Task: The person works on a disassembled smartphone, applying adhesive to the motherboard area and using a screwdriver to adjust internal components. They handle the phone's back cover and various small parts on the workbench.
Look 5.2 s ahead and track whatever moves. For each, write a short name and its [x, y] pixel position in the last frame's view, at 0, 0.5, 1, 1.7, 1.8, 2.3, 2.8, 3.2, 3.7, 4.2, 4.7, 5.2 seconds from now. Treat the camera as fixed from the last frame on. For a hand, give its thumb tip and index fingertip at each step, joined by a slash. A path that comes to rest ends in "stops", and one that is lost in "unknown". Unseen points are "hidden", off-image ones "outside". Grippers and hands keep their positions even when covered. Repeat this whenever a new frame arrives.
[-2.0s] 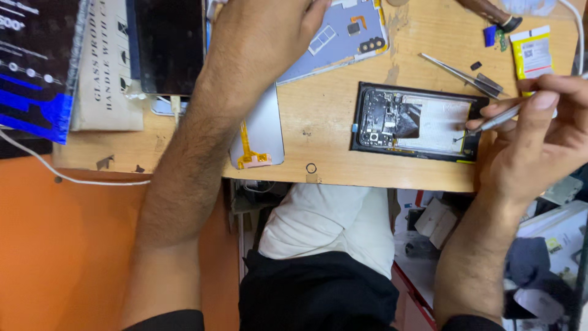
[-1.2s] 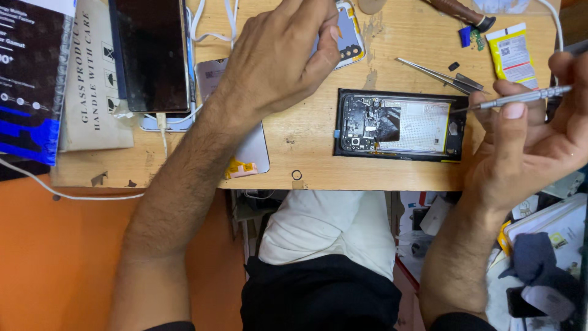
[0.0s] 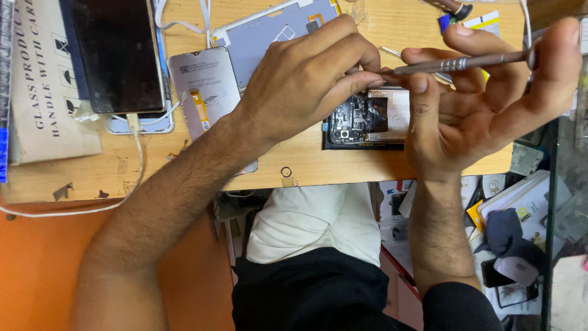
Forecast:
silver precision screwdriver: [457, 64] [453, 70] [443, 56] [410, 65] [406, 65] [392, 65] [395, 63] [399, 59] [409, 55] [500, 45] [483, 66] [483, 67]
left hand: [376, 83]/[361, 66] [376, 87]/[363, 73] [350, 109]/[341, 91] [342, 117]/[328, 102] [343, 116]/[328, 102] [343, 114]/[331, 100] [280, 15]/[273, 4] [289, 25]/[277, 10] outside [388, 86]/[382, 68] [388, 90]/[379, 73] [389, 90]/[376, 72]
right hand: [428, 74]/[573, 52] [418, 77]/[534, 67] [418, 69]/[512, 36] [390, 80]/[450, 37] [387, 79]/[446, 40] [377, 81]/[420, 37] [392, 75]/[420, 32] [399, 59]/[411, 29] [394, 61]/[421, 20] [450, 65]/outside [446, 77]/outside [443, 80]/outside

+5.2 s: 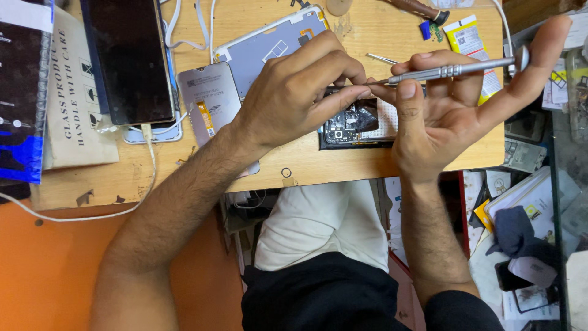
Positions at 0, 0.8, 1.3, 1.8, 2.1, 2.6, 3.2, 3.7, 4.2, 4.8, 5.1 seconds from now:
silver precision screwdriver: [447, 72] [408, 91] [395, 93] [382, 89] [388, 89] [383, 90] [378, 100] outside [386, 53] stops
small needle-tip bottle: [338, 6] [338, 6] [338, 6] [338, 6] [338, 6] [338, 6] [338, 6] [338, 6] [338, 6] outside outside
left hand: [365, 96]/[353, 82] [340, 121]/[333, 107] [337, 119]/[330, 109] [337, 119]/[332, 108] [337, 120]/[331, 107] [337, 119]/[330, 108] [339, 120]/[336, 106] [338, 84]/[328, 70] [296, 23]/[287, 3] [304, 21]/outside [315, 32]/outside
right hand: [414, 85]/[565, 67] [387, 104]/[472, 59] [372, 107]/[433, 61] [364, 100]/[401, 65] [363, 103]/[403, 64] [368, 102]/[404, 70] [357, 111]/[400, 77] [458, 37]/outside [380, 25]/outside outside [321, 13]/outside

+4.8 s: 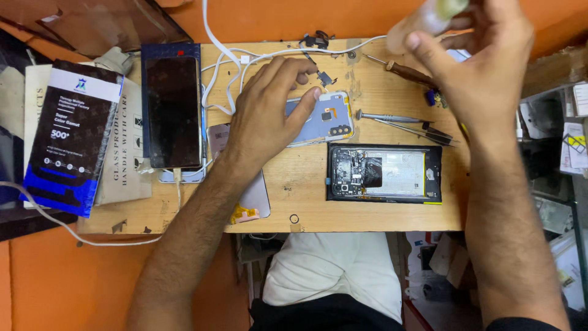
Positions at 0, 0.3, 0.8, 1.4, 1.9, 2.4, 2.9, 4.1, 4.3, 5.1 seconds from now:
silver precision screwdriver: [390, 118] [390, 118] [390, 118] [390, 118] [390, 118] [390, 118] [390, 118] [395, 120] [391, 117] [420, 91]
small needle-tip bottle: [421, 23] [317, 85] [256, 57] [262, 60] [265, 52] [272, 50] [278, 50] [279, 72] [279, 72] hidden
brown-handled screwdriver: [407, 73] [407, 73] [398, 71] [371, 74] [371, 74] [371, 74] [371, 74] [371, 74] [371, 74] hidden
left hand: [319, 99]/[314, 71] [328, 106]/[311, 59] [276, 70]/[258, 38] [285, 76]/[259, 35] [276, 74]/[241, 25] [271, 78]/[244, 31] [276, 81]/[252, 32] [350, 110]/[334, 108] [355, 113]/[336, 117] [373, 130]/[360, 119]
right hand: [408, 42]/[433, 12] [332, 96]/[339, 60] [393, 82]/[400, 66] [439, 50]/[437, 39] [465, 80]/[477, 67] [455, 94]/[457, 82] [460, 93]/[461, 87] [399, 118]/[402, 104] [403, 117]/[405, 105] [406, 103]/[520, 68]

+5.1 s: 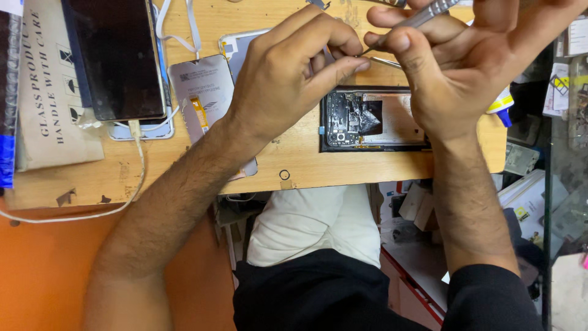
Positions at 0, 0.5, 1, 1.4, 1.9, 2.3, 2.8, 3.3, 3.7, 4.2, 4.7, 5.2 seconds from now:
silver precision screwdriver: [427, 13] [424, 21] [446, 99] [393, 132] [381, 132] [376, 134] [360, 132] [359, 137] [363, 136] [360, 138] [373, 133] [500, 26]
left hand: [365, 67]/[349, 51] [358, 62]/[345, 53] [350, 103]/[348, 81] [345, 122]/[338, 104] [347, 123]/[336, 106] [340, 124]/[334, 105] [341, 122]/[337, 101] [344, 114]/[341, 99] stops
right hand: [408, 30]/outside [397, 41]/outside [415, 99]/[538, 63] [365, 134]/[435, 120] [357, 134]/[420, 118] [359, 136]/[412, 120] [359, 133]/[379, 115] [352, 140]/[372, 125] [353, 137]/[379, 124] [352, 144]/[377, 120] [365, 140]/[391, 116] [490, 37]/[519, 8]

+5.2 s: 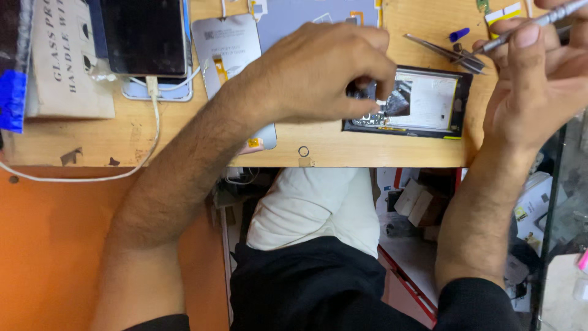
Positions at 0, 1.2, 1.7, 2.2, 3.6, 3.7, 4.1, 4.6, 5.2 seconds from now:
silver precision screwdriver: [537, 23] outside outside outside [556, 39] stops
left hand: [372, 101]/[370, 94] outside [424, 30]/[452, 21] [296, 108]/[302, 94] [379, 126]/[388, 109] [379, 125]/[386, 109] [376, 125]/[380, 111] [364, 151]/[381, 131] [358, 150]/[376, 128]
right hand: [528, 33]/[559, 6] outside outside [534, 19]/[534, 3] [404, 125]/[415, 117] [402, 122]/[414, 116] [405, 125]/[418, 118] [398, 129]/[416, 123] [397, 128]/[414, 124]

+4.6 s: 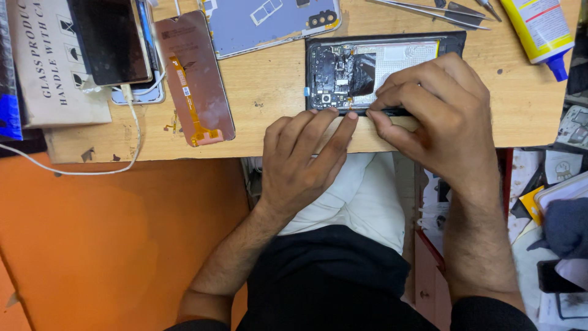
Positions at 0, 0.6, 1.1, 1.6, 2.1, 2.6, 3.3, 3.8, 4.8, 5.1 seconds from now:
left hand: [345, 139]/[351, 117] [343, 138]/[349, 114] [343, 139]/[349, 113] [343, 139]/[348, 113] [343, 139]/[348, 113] [345, 139]/[350, 113] [348, 144]/[355, 119] [351, 143]/[357, 119] [361, 148]/[353, 129] [361, 147]/[353, 130]
right hand: [373, 113]/[383, 106] [373, 112]/[385, 107] [367, 129]/[362, 118] [365, 124]/[361, 117] [365, 126]/[364, 116] [367, 128]/[364, 117] [376, 131]/[375, 121] [380, 131]/[377, 120] [367, 138]/[372, 124] [369, 138]/[372, 122]

